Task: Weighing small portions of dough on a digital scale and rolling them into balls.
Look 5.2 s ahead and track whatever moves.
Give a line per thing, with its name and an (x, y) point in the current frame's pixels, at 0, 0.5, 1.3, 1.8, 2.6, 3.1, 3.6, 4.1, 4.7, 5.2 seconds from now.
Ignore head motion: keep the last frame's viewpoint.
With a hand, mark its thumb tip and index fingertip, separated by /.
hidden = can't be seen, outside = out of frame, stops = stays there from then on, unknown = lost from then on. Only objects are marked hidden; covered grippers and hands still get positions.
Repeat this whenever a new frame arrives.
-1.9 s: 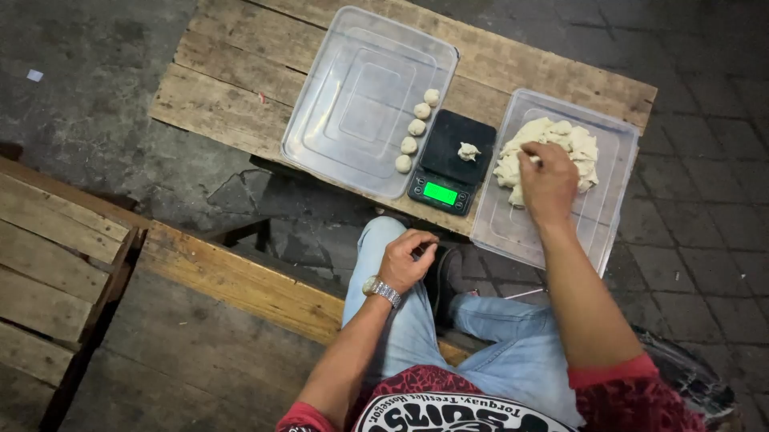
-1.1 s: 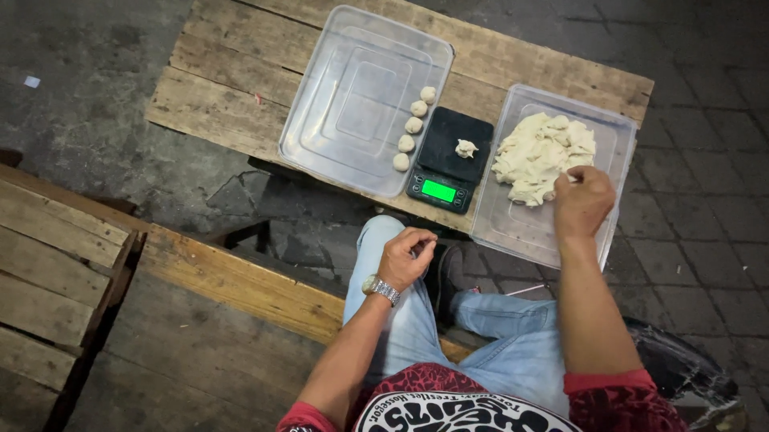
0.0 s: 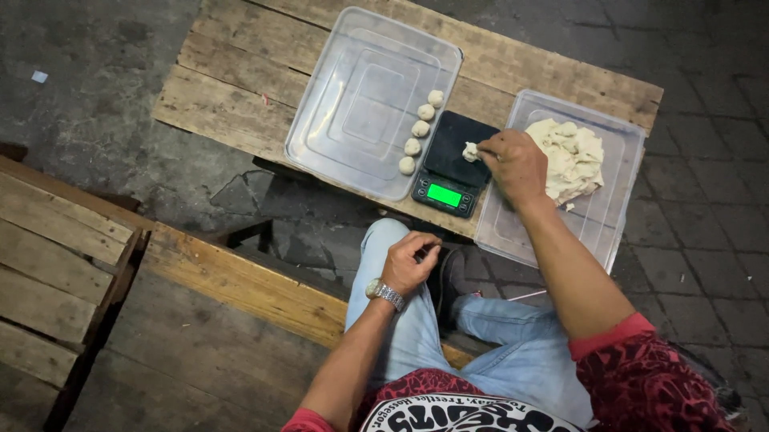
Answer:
left hand: (438, 247)/(439, 242) (438, 247)/(439, 241) (439, 247)/(440, 241) (439, 246)/(440, 240) (436, 231)/(434, 225) (478, 165)/(475, 147) (482, 157)/(475, 152) (475, 156)/(469, 152) (478, 163)/(481, 146) (474, 155)/(469, 137)
right hand: (483, 151)/(480, 147) (479, 155)/(479, 141) (501, 145)/(495, 129) (508, 164)/(509, 147) (488, 159)/(487, 143) (481, 155)/(486, 149) (493, 153)/(497, 148) (533, 146)/(536, 139) (529, 163)/(535, 156) (547, 185)/(550, 177)

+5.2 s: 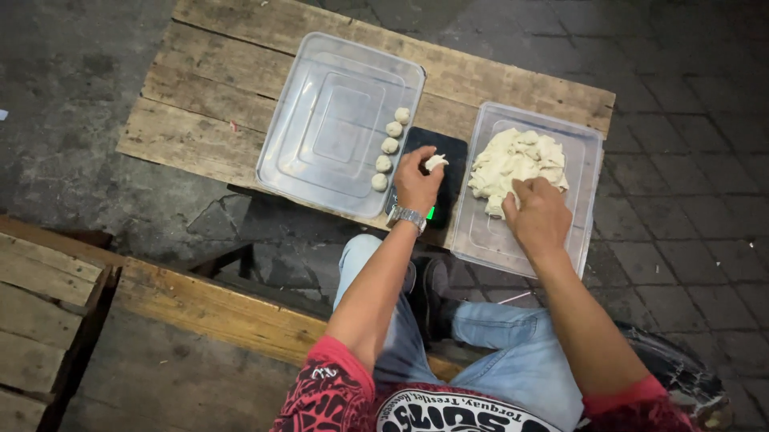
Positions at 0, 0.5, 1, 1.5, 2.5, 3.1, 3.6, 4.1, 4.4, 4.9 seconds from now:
small dough portion: (435, 162) (469, 207) (496, 271) (464, 300) (499, 298) hidden hidden hidden (489, 311) (502, 317)
left hand: (441, 168)/(434, 152) (475, 216)/(463, 193) (512, 296)/(482, 240) (463, 249)/(469, 251) (499, 280)/(507, 254) (468, 267)/(516, 261) (534, 337)/(540, 284) (477, 290)/(490, 287) (505, 312)/(494, 280) (473, 270)/(507, 275)
right hand: (511, 194)/(514, 186) (522, 203)/(521, 199) (497, 253)/(492, 256) (478, 313)/(462, 291) (512, 286)/(507, 282) (482, 325)/(484, 273) (530, 290)/(489, 267) (491, 308)/(485, 271) (533, 292)/(499, 281) (503, 297)/(494, 284)

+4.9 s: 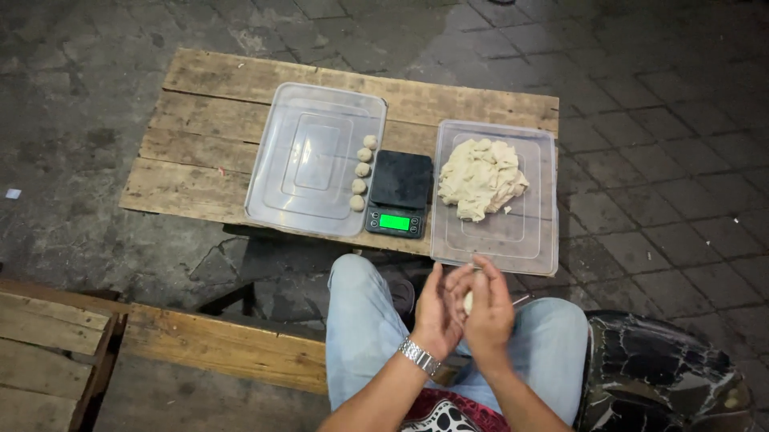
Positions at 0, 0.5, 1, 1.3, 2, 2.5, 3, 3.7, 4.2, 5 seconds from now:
small dough portion: (469, 301) (447, 300) hidden hidden hidden hidden hidden (463, 290) hidden hidden
left hand: (439, 264)/(471, 265) (453, 277)/(455, 249) (509, 331)/(490, 262) (451, 271)/(462, 261) (490, 304)/(485, 262) (452, 267)/(463, 267) (495, 287)/(488, 286) (454, 259)/(462, 275) (480, 286)/(494, 267) (470, 268)/(483, 263)
right hand: (468, 283)/(460, 274) (434, 304)/(439, 254) (486, 266)/(461, 263) (441, 280)/(438, 247) (475, 259)/(443, 262) (452, 289)/(436, 287) (491, 263)/(463, 273) (506, 289)/(468, 279) (479, 262)/(457, 268) (459, 290)/(455, 252)

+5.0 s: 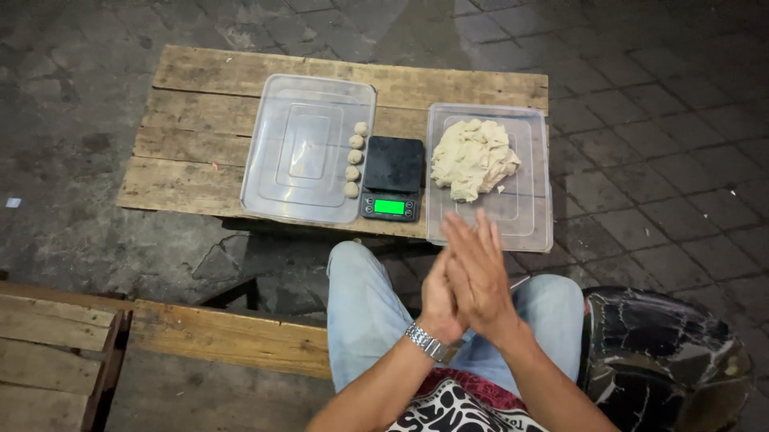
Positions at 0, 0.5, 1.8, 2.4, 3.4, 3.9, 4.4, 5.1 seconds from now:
small dough portion: hidden hidden (455, 269) hidden hidden (367, 176) (369, 98) (364, 110)
left hand: (460, 242)/(474, 237) (441, 248)/(480, 233) (439, 240)/(460, 226) (441, 247)/(449, 248) (412, 241)/(426, 248) (381, 171)/(374, 164) (370, 105)/(368, 94) (359, 108)/(350, 99)
right hand: (448, 260)/(442, 224) (413, 278)/(406, 245) (458, 233)/(443, 239) (440, 250)/(432, 231) (434, 236)/(428, 243) (490, 235)/(487, 233) (510, 239)/(508, 236) (514, 238)/(512, 237)

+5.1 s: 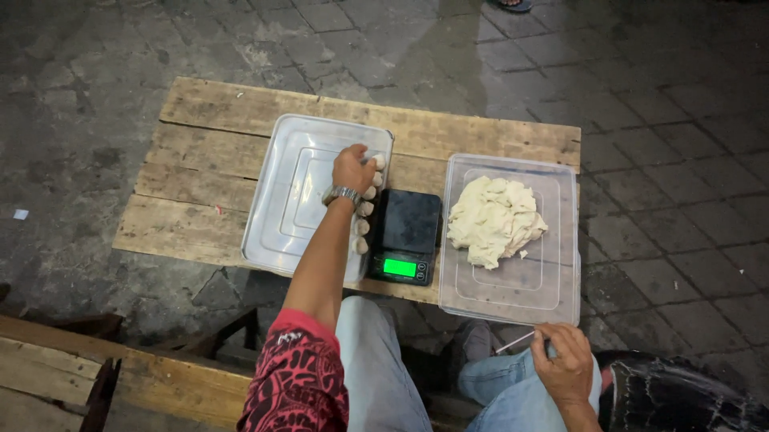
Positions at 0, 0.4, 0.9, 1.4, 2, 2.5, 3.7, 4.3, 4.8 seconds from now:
small dough portion: hidden hidden hidden hidden hidden hidden (500, 189) (504, 184) (527, 144)
left hand: (373, 161)/(365, 148) (384, 184)/(368, 180) (384, 181)/(365, 172) (489, 200)/(504, 172) (493, 186)/(500, 186) (499, 191)/(501, 188) (496, 192)/(504, 184) (510, 181)/(504, 180) (530, 144)/(523, 135)
right hand: (539, 332)/(537, 330) (541, 333)/(539, 330) (542, 333)/(542, 330) (544, 334)/(542, 332) (553, 337)/(552, 336) stops

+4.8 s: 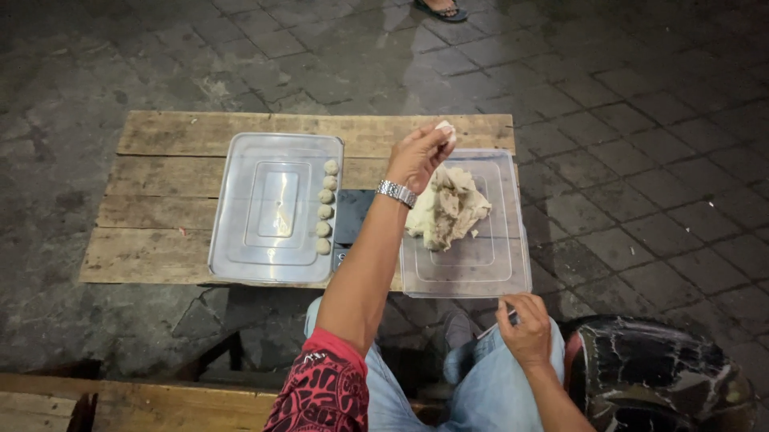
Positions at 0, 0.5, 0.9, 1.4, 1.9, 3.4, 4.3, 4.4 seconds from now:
small dough portion: (446, 131) (458, 229) (443, 266) (424, 310) (433, 310) (386, 310) (364, 229) (359, 226)
left hand: (446, 129)/(443, 124) (461, 237)/(455, 215) (442, 313)/(448, 289) (435, 316)/(430, 299) (434, 332)/(418, 299) (396, 318)/(385, 302) (363, 329)/(357, 313) (363, 327)/(358, 312)
right hand: (503, 303)/(502, 300) (492, 266)/(484, 251) (450, 292)/(451, 283) (440, 295)/(436, 288) (444, 292)/(437, 281) (404, 303)/(401, 297) (373, 235)/(374, 222) (369, 231)/(366, 219)

